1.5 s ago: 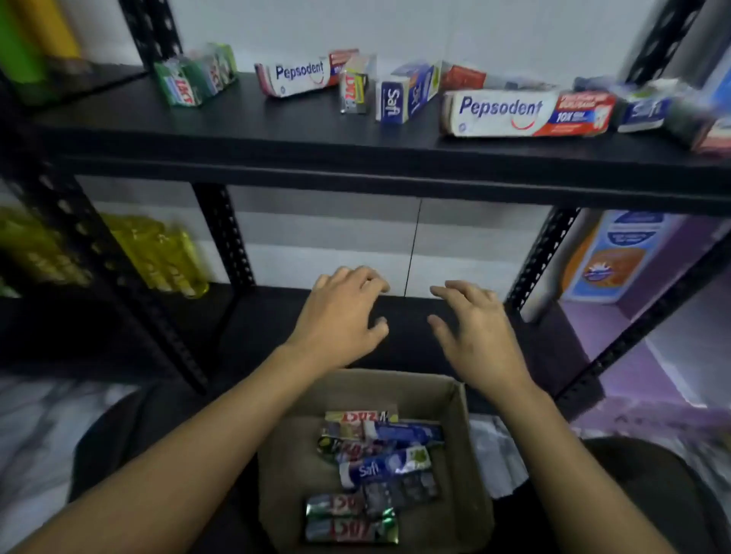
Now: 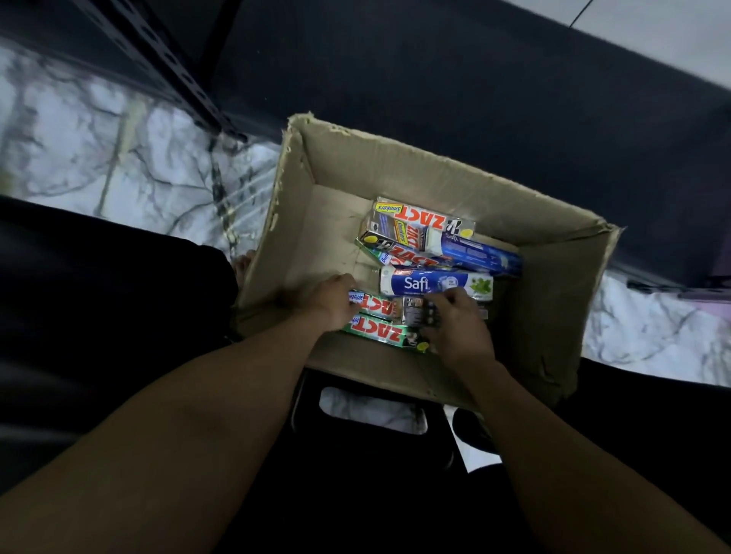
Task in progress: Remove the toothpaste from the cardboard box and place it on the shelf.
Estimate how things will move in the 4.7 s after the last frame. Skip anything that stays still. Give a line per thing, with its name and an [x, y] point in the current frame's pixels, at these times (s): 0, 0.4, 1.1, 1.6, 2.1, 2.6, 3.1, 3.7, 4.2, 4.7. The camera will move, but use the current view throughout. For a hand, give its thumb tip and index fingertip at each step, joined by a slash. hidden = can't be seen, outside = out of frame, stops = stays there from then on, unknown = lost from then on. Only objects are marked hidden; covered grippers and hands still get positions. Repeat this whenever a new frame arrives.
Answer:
green Zact Whitening box: [377, 305] [374, 307] [364, 296] [361, 296] [369, 212] hidden hidden hidden hidden hidden
grey Zact Smokers box: [425, 311] [424, 310] [407, 268] [403, 275] [469, 187] hidden hidden hidden hidden hidden
left hand: [360, 304]/[354, 284] [364, 311]/[355, 290] [357, 297]/[355, 283] [353, 299]/[348, 279] [364, 227]/[366, 183] unknown
right hand: [424, 332]/[428, 296] [426, 329]/[432, 294] [402, 283]/[429, 250] [412, 312]/[431, 260] [484, 248]/[502, 165] unknown

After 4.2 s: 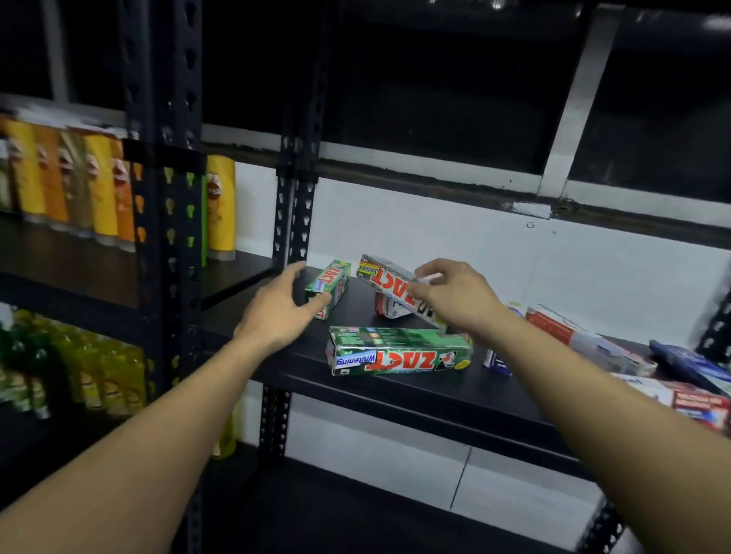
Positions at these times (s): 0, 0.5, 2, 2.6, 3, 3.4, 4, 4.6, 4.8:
grey Zact Smokers box: [397, 287] [349, 302] stops
left hand: [330, 295]/[303, 266] [309, 292]/[319, 272] outside/[400, 549] outside outside outside outside outside outside
right hand: [408, 282]/[414, 273] [343, 298]/[354, 304] outside/[430, 545] outside outside outside outside outside outside

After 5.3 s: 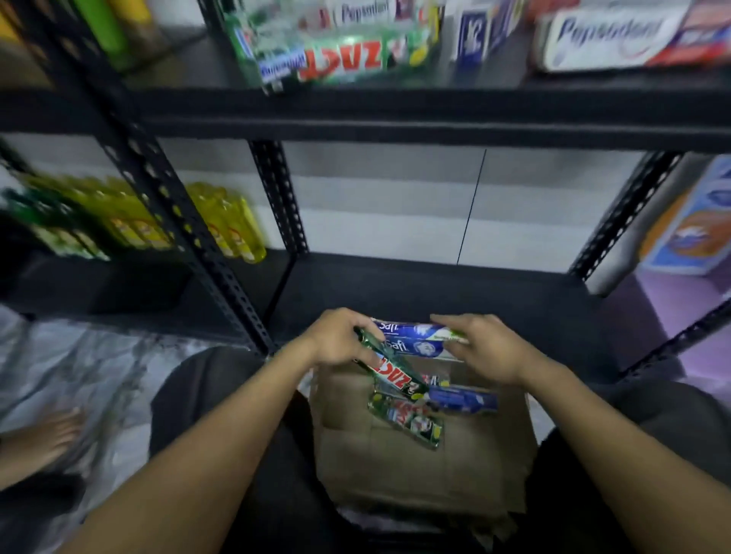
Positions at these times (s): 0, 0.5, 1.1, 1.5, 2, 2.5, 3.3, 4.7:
green Zact Whitening box: [391, 367] [352, 196] outside outside [188, 14] [188, 12] [187, 8] hidden
blue Safi toothpaste box: [416, 339] [459, 146] outside outside outside outside outside outside
left hand: [381, 367]/[382, 344] [342, 200]/[333, 151] outside [240, 52]/[207, 7] [190, 10]/outside [194, 13]/outside outside [399, 363]/[393, 344]
right hand: [445, 341]/[434, 313] [518, 132]/[487, 99] outside outside outside outside outside [445, 357]/[440, 335]

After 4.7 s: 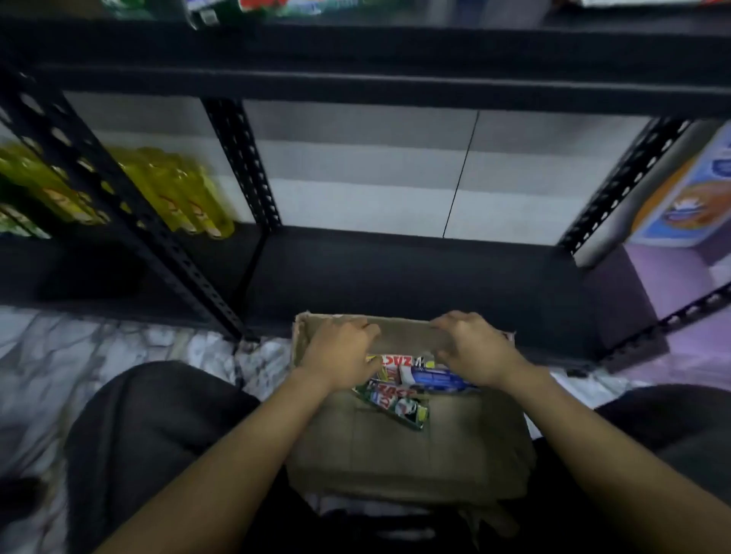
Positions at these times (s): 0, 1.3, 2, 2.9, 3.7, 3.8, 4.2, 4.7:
grey Zact Smokers box: [386, 375] [387, 383] [399, 383] [490, 188] outside outside outside outside
blue Safi toothpaste box: [436, 378] [429, 388] [426, 372] [621, 113] outside outside outside outside
left hand: [383, 358]/[376, 335] [387, 392]/[370, 378] [390, 388]/[387, 373] [410, 157]/[429, 106] outside outside outside outside
right hand: [434, 351]/[428, 324] [431, 403]/[440, 395] [438, 397]/[440, 374] [684, 158]/[661, 51] outside outside outside outside

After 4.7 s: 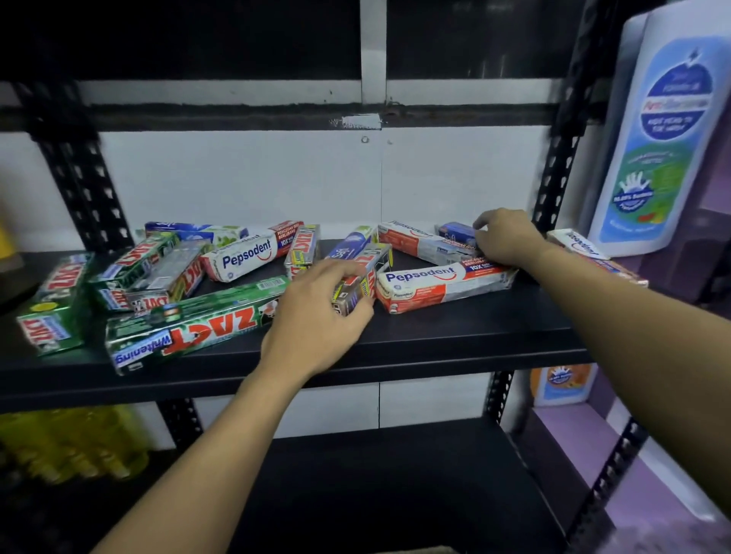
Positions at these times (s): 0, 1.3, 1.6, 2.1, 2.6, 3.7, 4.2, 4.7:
blue Safi toothpaste box: [464, 235] [482, 239] stops
grey Zact Smokers box: outside outside outside outside outside outside outside [393, 501]
left hand: [366, 297]/[366, 270] [382, 386]/[370, 349] [337, 520]/[332, 484] outside outside outside outside outside/[335, 520]
right hand: [483, 230]/[479, 228] [438, 388]/[431, 349] [396, 505]/[388, 474] outside outside outside outside [416, 550]/[393, 502]

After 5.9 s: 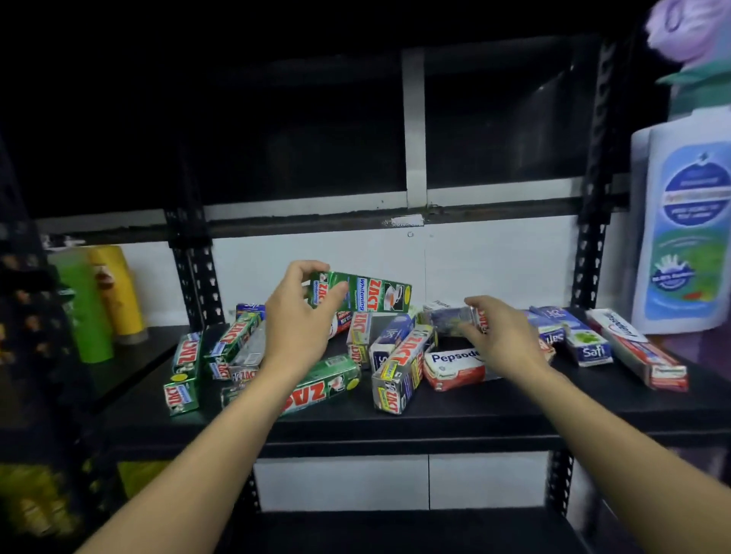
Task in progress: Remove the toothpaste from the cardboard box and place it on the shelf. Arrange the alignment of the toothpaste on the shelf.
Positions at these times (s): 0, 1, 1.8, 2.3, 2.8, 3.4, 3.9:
grey Zact Smokers box: [250, 354] [250, 354] [250, 354] [240, 351] [242, 348] [256, 308] [424, 279]
green Zact Whitening box: [185, 371] [185, 372] [200, 372] [202, 369] [196, 369] [173, 337] [352, 281]
green Zact Whitening box: [361, 294] [395, 315] stops
left hand: [346, 280]/[329, 267] [180, 328]/[169, 331] [179, 352]/[185, 348] [182, 352]/[185, 349] [199, 364]/[184, 340] [176, 349]/[166, 324] [364, 289]/[355, 270]
right hand: [463, 324]/[469, 302] [307, 347]/[307, 316] [250, 343]/[246, 336] [209, 364]/[241, 339] [221, 373]/[249, 342] [260, 317]/[268, 299] [435, 285]/[439, 268]

